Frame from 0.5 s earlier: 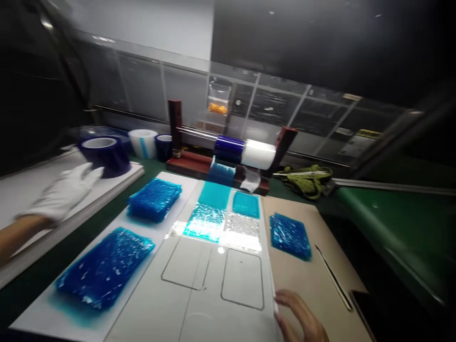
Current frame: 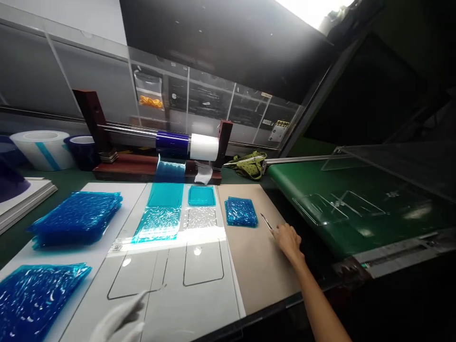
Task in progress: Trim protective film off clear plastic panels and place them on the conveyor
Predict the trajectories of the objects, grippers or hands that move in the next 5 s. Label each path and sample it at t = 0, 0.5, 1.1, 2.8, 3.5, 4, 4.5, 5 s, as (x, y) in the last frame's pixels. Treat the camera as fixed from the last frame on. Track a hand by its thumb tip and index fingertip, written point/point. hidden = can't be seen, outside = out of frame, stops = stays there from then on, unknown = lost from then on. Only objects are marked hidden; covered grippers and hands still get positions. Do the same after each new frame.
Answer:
metal trimming knife: (269, 227) (259, 226) (227, 235) (268, 263) stops
clear plastic panel: hidden hidden hidden (320, 99) hidden hidden hidden (90, 300)
clear plastic panel: hidden hidden hidden hidden hidden hidden outside (214, 294)
clear protective film sheet: (200, 219) (200, 219) (203, 217) hidden hidden hidden hidden (207, 306)
right hand: (273, 231)/(277, 229) (262, 229)/(260, 228) (236, 235)/(233, 238) (414, 115)/(381, 108) unknown

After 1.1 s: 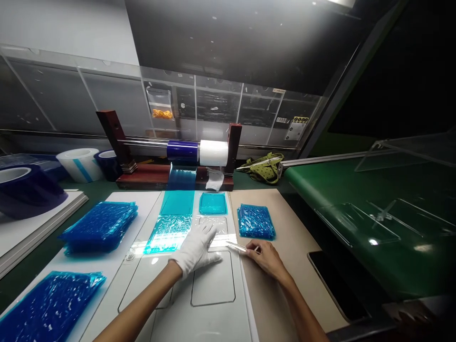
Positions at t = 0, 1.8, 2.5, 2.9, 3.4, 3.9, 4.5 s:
metal trimming knife: (239, 249) (286, 295) stops
clear plastic panel: hidden (347, 77) hidden hidden hidden outside outside
clear plastic panel: hidden hidden hidden hidden outside (208, 318) (201, 335)
clear protective film sheet: (214, 226) hidden hidden hidden hidden (214, 338) (214, 338)

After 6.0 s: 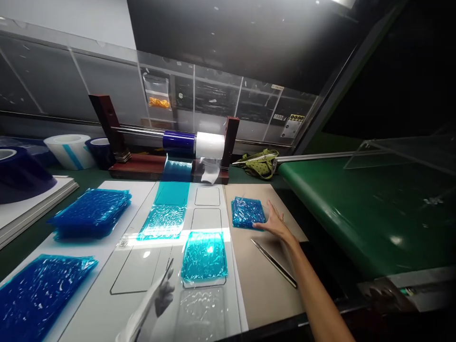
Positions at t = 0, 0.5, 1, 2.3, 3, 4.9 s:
metal trimming knife: (274, 262) (259, 261) hidden (272, 271) (264, 269) (264, 269)
clear plastic panel: (162, 290) (180, 334) outside (214, 337) (182, 321) hidden
left hand: (172, 277)/(178, 256) (177, 334)/(186, 282) (183, 329)/(203, 295) outside/(201, 276) (135, 290)/(220, 287) unknown
right hand: (255, 223)/(266, 199) (258, 263)/(252, 268) outside (259, 283)/(267, 281) outside/(197, 262) (240, 194)/(242, 197)

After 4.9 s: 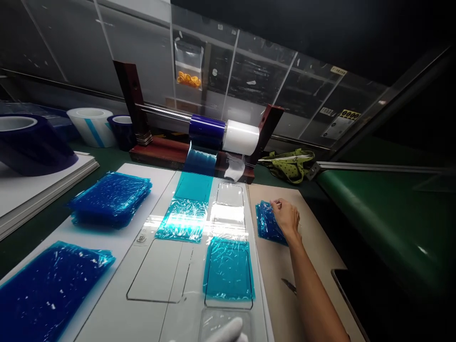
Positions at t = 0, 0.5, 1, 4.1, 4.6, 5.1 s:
metal trimming knife: (290, 286) (290, 286) (290, 286) (307, 291) outside outside
clear plastic panel: (271, 220) (304, 315) outside hidden outside outside
right hand: (273, 200)/(274, 203) (391, 338)/(369, 328) outside/(323, 334) (307, 294)/(302, 298) outside outside

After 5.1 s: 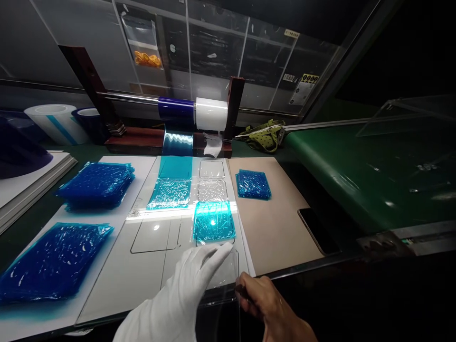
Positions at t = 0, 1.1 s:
metal trimming knife: (237, 288) (283, 225)
clear plastic panel: (219, 294) (226, 260)
left hand: (206, 262)/(228, 246) (225, 280)/(210, 216)
right hand: outside/(242, 318) (281, 227)/(276, 222)

